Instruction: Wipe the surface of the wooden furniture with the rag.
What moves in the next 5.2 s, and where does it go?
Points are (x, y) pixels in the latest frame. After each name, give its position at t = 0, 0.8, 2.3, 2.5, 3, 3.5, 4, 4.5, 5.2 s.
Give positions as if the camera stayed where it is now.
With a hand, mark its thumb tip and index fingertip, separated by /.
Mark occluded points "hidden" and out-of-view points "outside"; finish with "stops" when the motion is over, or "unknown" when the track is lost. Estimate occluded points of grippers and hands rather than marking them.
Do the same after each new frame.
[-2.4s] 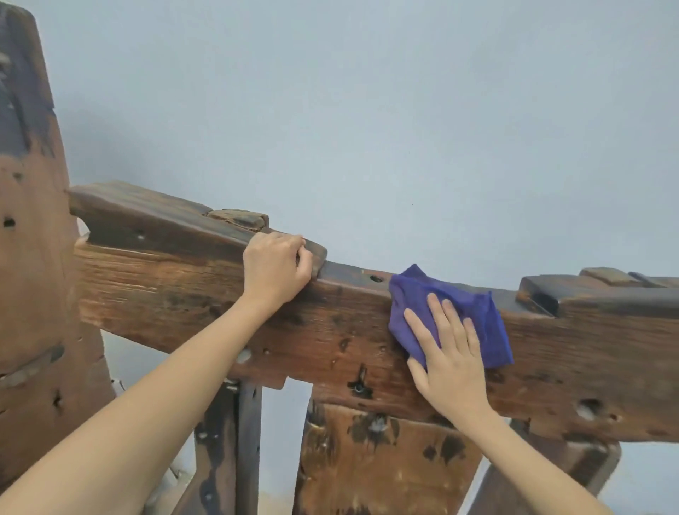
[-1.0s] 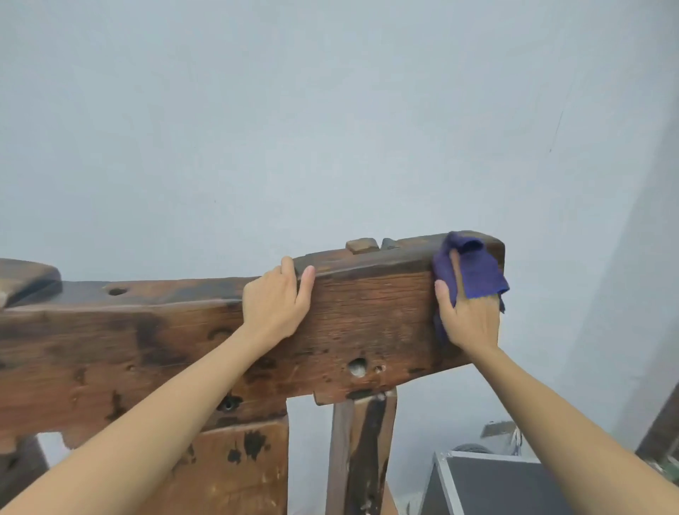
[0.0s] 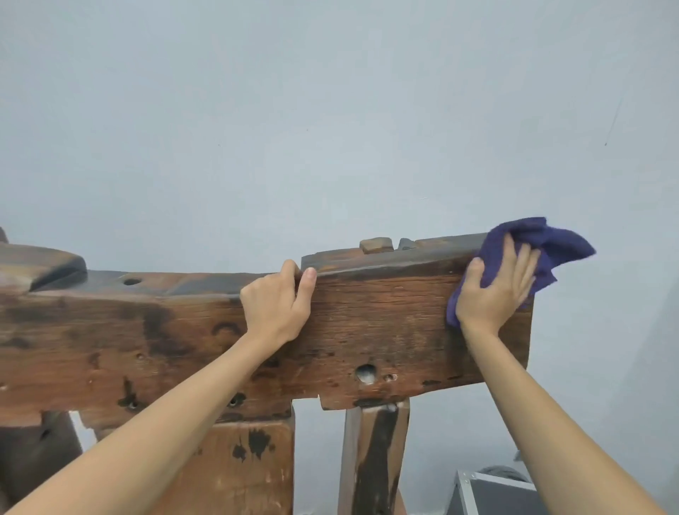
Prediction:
purple rag: (520, 255) (497, 315) (344, 283) (304, 279) (131, 288) outside outside (35, 305) (320, 303)
left hand: (305, 266)/(291, 290) (296, 262)/(282, 298) (260, 277)/(265, 300) (170, 287)/(180, 285) outside outside outside outside (190, 324)/(199, 279)
right hand: (481, 258)/(508, 235) (467, 309)/(489, 286) (296, 305)/(310, 268) (257, 274)/(275, 284) (77, 257)/(88, 275) outside outside (47, 366)/outside (320, 338)/(308, 305)

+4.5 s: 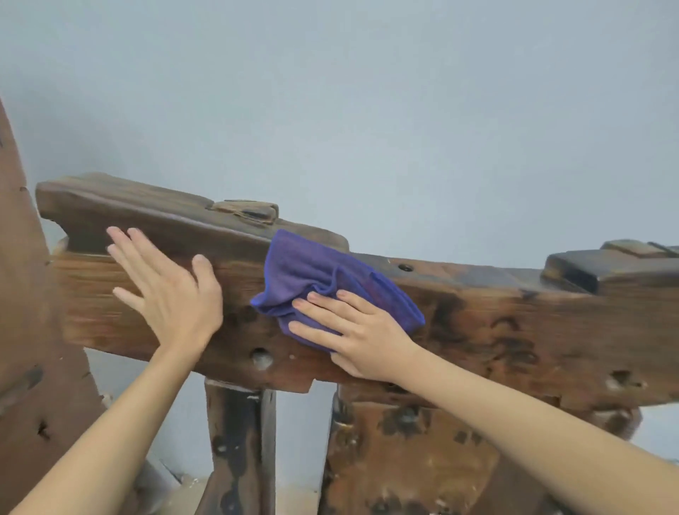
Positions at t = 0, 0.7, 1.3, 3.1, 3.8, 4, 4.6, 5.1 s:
purple rag: (329, 285) (589, 308) (662, 404) outside outside outside (594, 284) (613, 356)
left hand: (195, 259)/(134, 230) (522, 322)/(491, 274) (532, 328)/(488, 288) outside/(673, 259) (675, 274)/(639, 253) (624, 278)/(577, 257) (559, 244)/(530, 273) (666, 338)/(601, 309)
right hand: (342, 343)/(301, 317) (585, 343)/(579, 308) (625, 374)/(665, 375) outside outside (662, 235)/(665, 250) (536, 251)/(533, 265) (624, 296)/(588, 299)

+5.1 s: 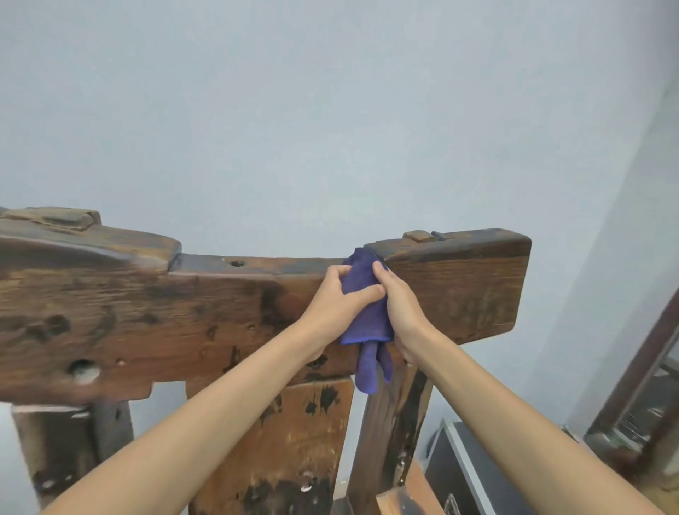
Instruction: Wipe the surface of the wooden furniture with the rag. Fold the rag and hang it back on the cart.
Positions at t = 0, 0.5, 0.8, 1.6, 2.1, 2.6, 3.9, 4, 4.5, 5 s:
purple rag: (366, 310) (519, 487) outside hidden hidden hidden outside outside outside outside
left hand: (384, 290)/(362, 278) (549, 473)/(553, 455) outside unknown
right hand: (372, 266)/(353, 271) (547, 457)/(538, 435) outside unknown

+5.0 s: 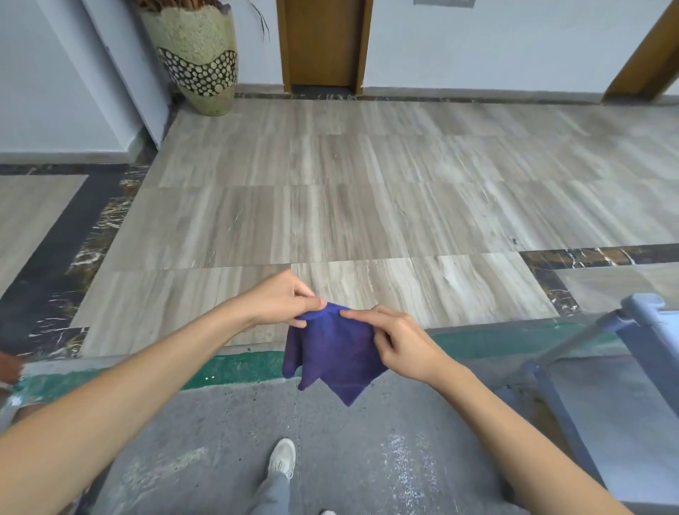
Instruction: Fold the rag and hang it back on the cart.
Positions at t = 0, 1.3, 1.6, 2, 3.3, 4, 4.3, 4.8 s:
purple rag: (335, 348) (370, 298) (383, 285) (382, 292) (626, 225) outside outside outside
left hand: (325, 301)/(313, 319) (402, 248)/(389, 264) (403, 243)/(392, 256) (373, 251)/(379, 254) (656, 209)/(669, 211) outside outside outside
right hand: (385, 334)/(345, 313) (404, 294)/(404, 290) (408, 312)/(412, 314) (443, 308)/(433, 303) outside/(677, 213) outside outside outside

